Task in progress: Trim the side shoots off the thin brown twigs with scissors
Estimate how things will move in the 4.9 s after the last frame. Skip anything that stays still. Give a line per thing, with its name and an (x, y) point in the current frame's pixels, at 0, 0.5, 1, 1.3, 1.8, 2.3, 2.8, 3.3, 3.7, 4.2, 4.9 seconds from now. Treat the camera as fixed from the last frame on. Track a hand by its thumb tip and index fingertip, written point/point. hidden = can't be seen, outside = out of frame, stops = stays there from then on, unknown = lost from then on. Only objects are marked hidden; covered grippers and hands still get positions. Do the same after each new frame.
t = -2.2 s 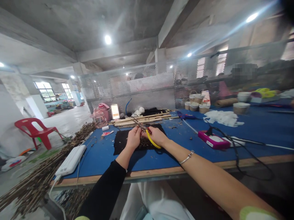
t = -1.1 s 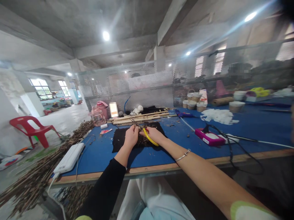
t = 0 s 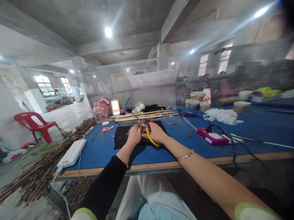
scissors with yellow and red handles: (146, 128) (145, 128) (147, 127) (146, 128) (145, 128) (146, 128) (149, 125) (153, 119) (171, 117) (168, 115) (171, 121)
thin brown twig: (140, 125) (139, 125) (142, 126) (141, 126) (140, 127) (139, 126) (136, 125) (130, 122) (130, 124) (127, 124) (127, 125)
left hand: (141, 126)/(144, 130) (140, 125)/(144, 125) (142, 127)/(144, 131) (142, 126)/(144, 130) (141, 126)/(143, 131) (139, 126)/(140, 131) (137, 125)/(138, 129) (130, 123)/(133, 126) (130, 125)/(134, 129) (127, 125)/(131, 128) (127, 125)/(130, 128)
right hand: (143, 135)/(148, 129) (142, 134)/(148, 130) (144, 135)/(148, 127) (146, 133)/(149, 128) (147, 133)/(150, 130) (148, 132)/(150, 131) (150, 127)/(154, 123) (156, 124)/(157, 118) (162, 119)/(161, 120) (161, 118)/(161, 116) (174, 126)/(173, 122)

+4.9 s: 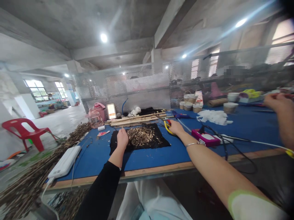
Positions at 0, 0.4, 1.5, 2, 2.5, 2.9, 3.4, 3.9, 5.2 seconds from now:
scissors with yellow and red handles: (166, 123) (158, 120) (148, 123) (149, 122) (143, 126) (140, 129) stops
thin brown twig: (123, 128) (124, 127) (126, 125) (126, 129) (129, 124) (132, 127) (133, 128) stops
left hand: (123, 128)/(126, 132) (124, 128)/(127, 132) (125, 126)/(129, 127) (125, 130)/(128, 132) (130, 126)/(131, 124) (134, 126)/(136, 127) (135, 128)/(138, 129) (134, 127)/(137, 129) (136, 128)/(139, 132)
right hand: (169, 128)/(168, 124) (153, 122)/(154, 123) (145, 129)/(147, 127) (147, 127)/(149, 125) (141, 131)/(145, 127) (137, 138)/(142, 129) (138, 136)/(143, 132) (139, 137)/(142, 134) (137, 137)/(142, 131)

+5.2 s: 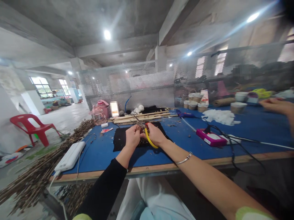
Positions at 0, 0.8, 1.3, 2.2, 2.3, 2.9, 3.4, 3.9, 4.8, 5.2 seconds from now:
scissors with yellow and red handles: (145, 128) (145, 128) (144, 129) (144, 129) (144, 129) (144, 129) (148, 125) (153, 122) (147, 126) (144, 128)
thin brown twig: (139, 126) (139, 128) (138, 128) (139, 128) (139, 128) (138, 128) (138, 127) (145, 130) (137, 125) (137, 126)
left hand: (140, 126)/(143, 130) (140, 128)/(143, 131) (139, 128)/(141, 132) (140, 128)/(143, 131) (140, 128)/(143, 131) (139, 128)/(140, 129) (139, 128)/(137, 129) (146, 133)/(144, 133) (138, 126)/(140, 126) (138, 127)/(140, 127)
right hand: (141, 135)/(146, 129) (143, 132)/(149, 126) (141, 132)/(149, 129) (141, 135)/(148, 130) (140, 135)/(148, 131) (141, 133)/(149, 132) (145, 129)/(150, 128) (147, 128)/(149, 126) (143, 133)/(148, 127) (141, 136)/(146, 127)

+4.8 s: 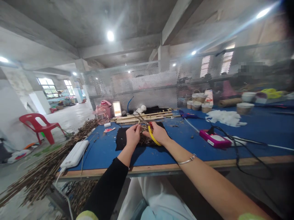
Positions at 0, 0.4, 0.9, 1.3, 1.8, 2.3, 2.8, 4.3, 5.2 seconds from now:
scissors with yellow and red handles: (148, 126) (146, 128) (147, 129) (147, 129) (146, 129) (146, 129) (146, 130) (164, 121) (160, 121)
thin brown twig: hidden hidden hidden hidden hidden hidden hidden (156, 139) (144, 124)
left hand: (140, 126)/(142, 126) (140, 127)/(142, 127) (141, 127)/(143, 129) (140, 126)/(141, 130) (140, 127)/(141, 131) (140, 128)/(142, 131) (141, 129)/(141, 132) (154, 132)/(155, 136) (145, 123)/(146, 125)
right hand: (145, 133)/(149, 127) (142, 136)/(148, 127) (144, 134)/(149, 129) (143, 134)/(149, 131) (143, 134)/(150, 132) (144, 135)/(150, 131) (145, 135)/(151, 133) (160, 121)/(161, 125) (155, 121)/(157, 126)

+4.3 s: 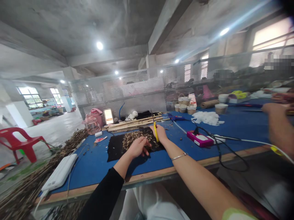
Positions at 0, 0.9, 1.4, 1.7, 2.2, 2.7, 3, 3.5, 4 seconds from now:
scissors with yellow and red handles: (155, 125) (150, 126) (149, 131) (148, 132) (146, 127) (146, 125) (148, 125) (140, 131) (140, 133)
thin brown twig: (148, 144) (136, 130) (129, 128) (127, 128) (133, 130) (140, 134) (141, 134) (132, 129) (133, 131)
left hand: (145, 137)/(146, 141) (136, 129)/(137, 130) (131, 129)/(132, 128) (128, 129)/(129, 128) (134, 130)/(135, 129) (142, 134)/(141, 140) (143, 134)/(143, 140) (133, 129)/(136, 133) (133, 131)/(136, 134)
right hand: (151, 126)/(152, 129) (146, 126)/(148, 131) (152, 136)/(153, 135) (153, 137)/(153, 136) (144, 133)/(145, 131) (141, 134)/(144, 130) (141, 132)/(145, 129) (137, 140)/(141, 132) (136, 142)/(142, 135)

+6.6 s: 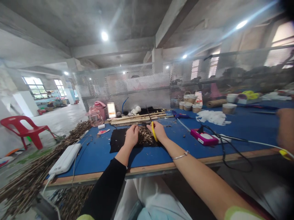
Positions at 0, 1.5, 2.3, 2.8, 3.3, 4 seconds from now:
scissors with yellow and red handles: (152, 124) (143, 129) stops
right hand: (148, 126)/(151, 127) (140, 138)/(143, 128) (139, 137)/(144, 131) stops

